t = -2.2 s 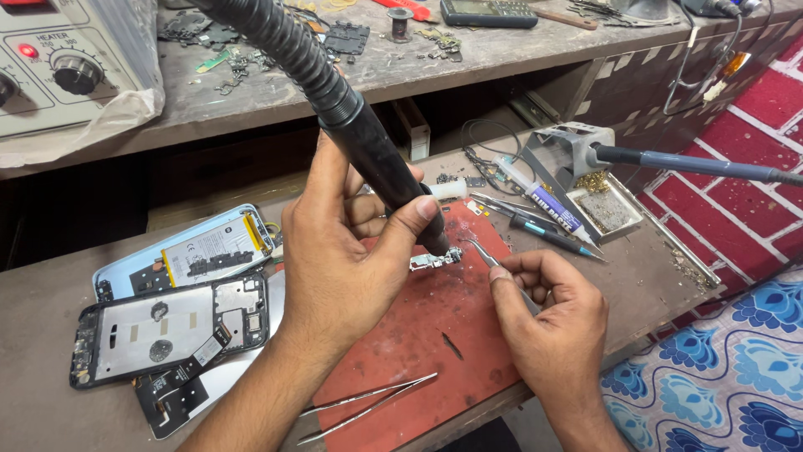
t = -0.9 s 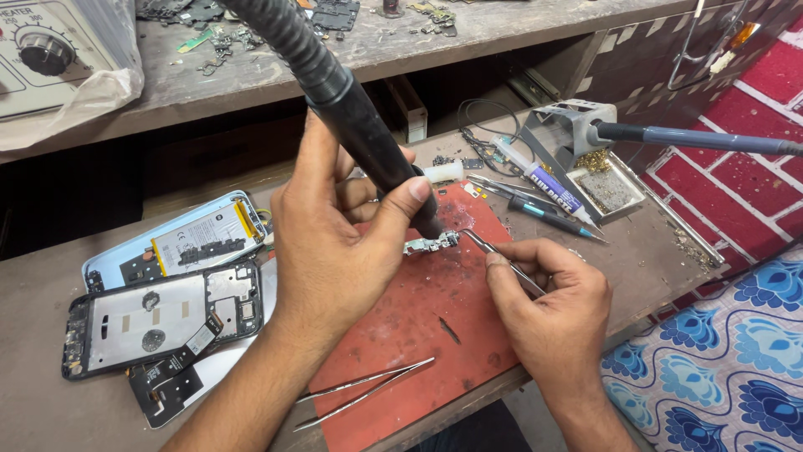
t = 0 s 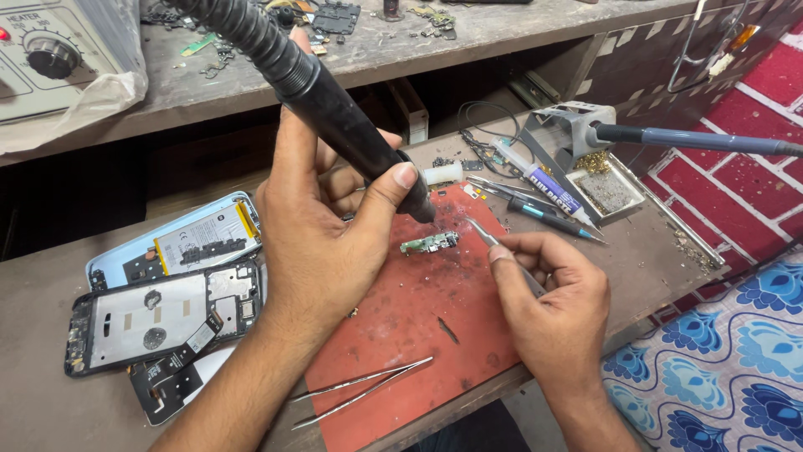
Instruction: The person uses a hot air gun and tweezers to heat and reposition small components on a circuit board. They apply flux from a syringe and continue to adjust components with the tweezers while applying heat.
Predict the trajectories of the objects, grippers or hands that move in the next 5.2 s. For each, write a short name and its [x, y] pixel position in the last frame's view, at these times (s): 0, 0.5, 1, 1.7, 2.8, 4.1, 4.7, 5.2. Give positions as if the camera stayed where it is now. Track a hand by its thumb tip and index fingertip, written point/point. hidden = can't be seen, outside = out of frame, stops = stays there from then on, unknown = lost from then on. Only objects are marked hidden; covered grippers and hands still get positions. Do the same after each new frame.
black hot air gun: [348, 129] [264, 98] [175, 125] [185, 131] [107, 123] [92, 122] [113, 117] [177, 109]
curved metal tweezers: [507, 257] [509, 218] [461, 226] [456, 228] [354, 214] [390, 282] [452, 251] [466, 246]
small green circuit board: [428, 242] [428, 242] [428, 242] [425, 242] [320, 236] [314, 243] stops
small black circuit board: hidden [350, 294] [350, 294] [350, 294] [350, 294] [350, 294] [417, 253] [425, 251]
left hand: [403, 161]/[319, 48] [345, 141]/[203, 10] [271, 159]/[96, 52] [277, 159]/[105, 54] [209, 150]/[43, 59] [190, 143]/[61, 80] [212, 146]/[73, 71] [270, 139]/[145, 49]
right hand: [498, 249]/[498, 241] [511, 226]/[510, 212] [467, 228]/[456, 214] [459, 229]/[455, 221] [369, 210]/[355, 213] [402, 292]/[350, 269] [449, 255]/[425, 236] [465, 251]/[429, 233]

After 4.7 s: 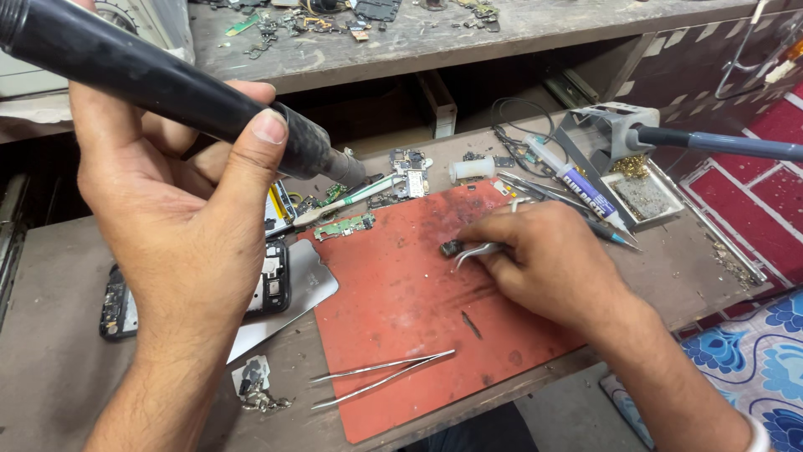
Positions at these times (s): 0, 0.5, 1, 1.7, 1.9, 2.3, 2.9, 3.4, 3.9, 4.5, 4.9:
black hot air gun: [173, 88] [236, 83] [257, 86] [264, 87] [264, 88] [287, 95] [327, 109] [401, 122] [410, 129] stops
curved metal tweezers: [489, 249] [505, 245] [494, 227] [505, 228] [513, 224] [510, 226] [508, 234] [548, 217] [560, 236] [548, 239] [555, 227]
small black circuit board: [453, 247] [461, 246] [468, 251] [476, 245] [478, 241] [474, 244] [468, 242] [475, 242] stops
left hand: [265, 123]/[139, 39] [323, 119]/[210, 19] [342, 124]/[243, 20] [343, 123]/[226, 13] [347, 125]/[238, 17] [359, 133]/[254, 23] [387, 151]/[293, 43] [440, 164]/[372, 45] [452, 166]/[380, 60] [457, 176]/[394, 73] [453, 171]/[381, 65]
right hand: [486, 252]/[463, 231] [503, 250]/[467, 228] [490, 243]/[470, 229] [491, 246]/[474, 218] [498, 242]/[473, 222] [495, 245]/[482, 225] [488, 246]/[475, 223] [553, 220]/[546, 208] [551, 235]/[550, 221] [543, 247]/[543, 229] [554, 235]/[548, 216]

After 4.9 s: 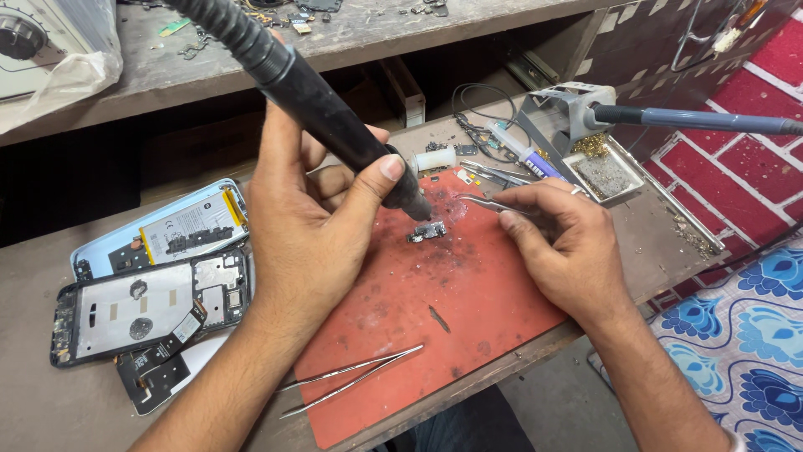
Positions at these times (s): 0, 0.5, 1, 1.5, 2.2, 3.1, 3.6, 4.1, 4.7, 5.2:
black hot air gun: [336, 126] [338, 126] [320, 121] [333, 126] [334, 127] [336, 130] [334, 129] [336, 129] [342, 131] [341, 133]
curved metal tweezers: [504, 210] [501, 214] [487, 224] [483, 228] stops
left hand: [390, 161]/[301, 56] [389, 170]/[309, 66] [368, 154]/[283, 42] [376, 163]/[288, 51] [380, 163]/[305, 59] [378, 170]/[305, 71] [381, 167]/[299, 52] [380, 167]/[305, 64] [390, 163]/[309, 49] [383, 166]/[299, 44]
right hand: [504, 218]/[497, 199] [502, 224]/[501, 207] [492, 232]/[491, 219] [485, 239]/[486, 226] stops

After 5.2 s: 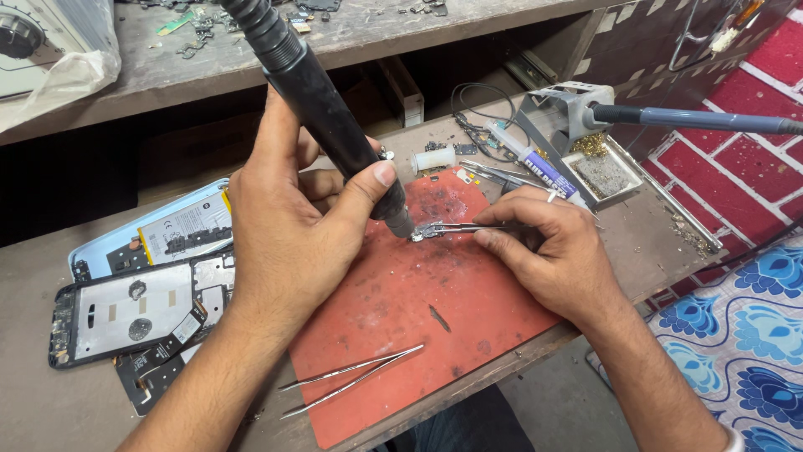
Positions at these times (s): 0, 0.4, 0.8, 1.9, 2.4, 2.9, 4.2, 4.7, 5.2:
left hand: [381, 164]/[296, 40] [381, 164]/[304, 41] [382, 163]/[302, 42] [393, 170]/[323, 59] [390, 166]/[318, 49] [376, 173]/[304, 61] [384, 164]/[305, 44] [379, 167]/[312, 53] [381, 168]/[310, 52]

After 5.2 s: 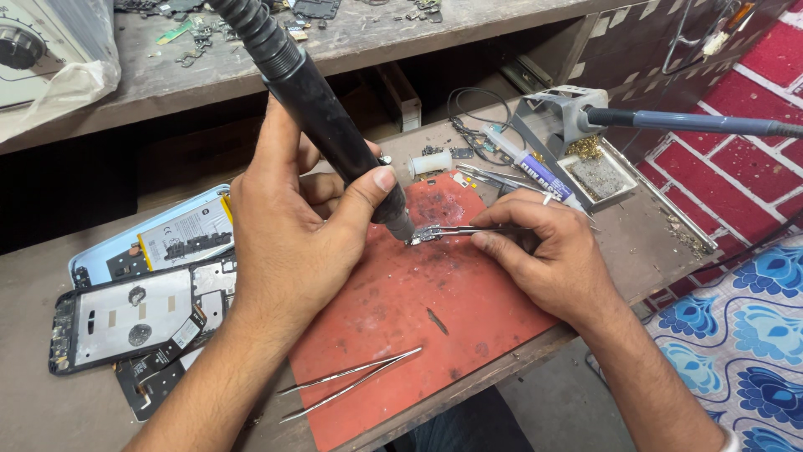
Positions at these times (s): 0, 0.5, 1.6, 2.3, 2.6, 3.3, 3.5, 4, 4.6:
left hand: [377, 174]/[307, 62] [377, 174]/[305, 58] [391, 175]/[321, 63] [372, 180]/[294, 67] [374, 162]/[295, 46] [369, 170]/[294, 65] [366, 174]/[297, 78] [369, 169]/[293, 63] [366, 174]/[293, 72]

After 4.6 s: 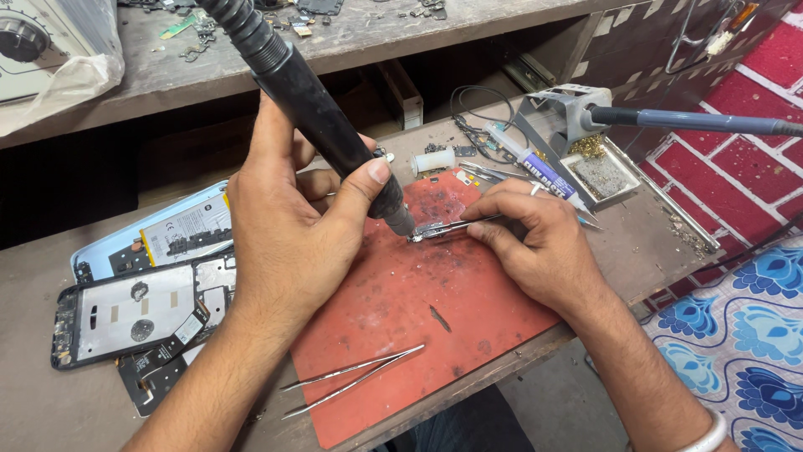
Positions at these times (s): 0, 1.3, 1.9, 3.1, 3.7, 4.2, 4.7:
left hand: [368, 170]/[296, 67] [377, 163]/[304, 49] [369, 169]/[295, 59] [371, 168]/[296, 58] [375, 166]/[304, 54] [374, 167]/[307, 58] [375, 163]/[302, 50]
right hand: [474, 229]/[471, 217] [475, 230]/[472, 217] [475, 229]/[472, 216] [471, 232]/[468, 220] [474, 230]/[471, 218] [478, 228]/[475, 215] [491, 225]/[487, 219]

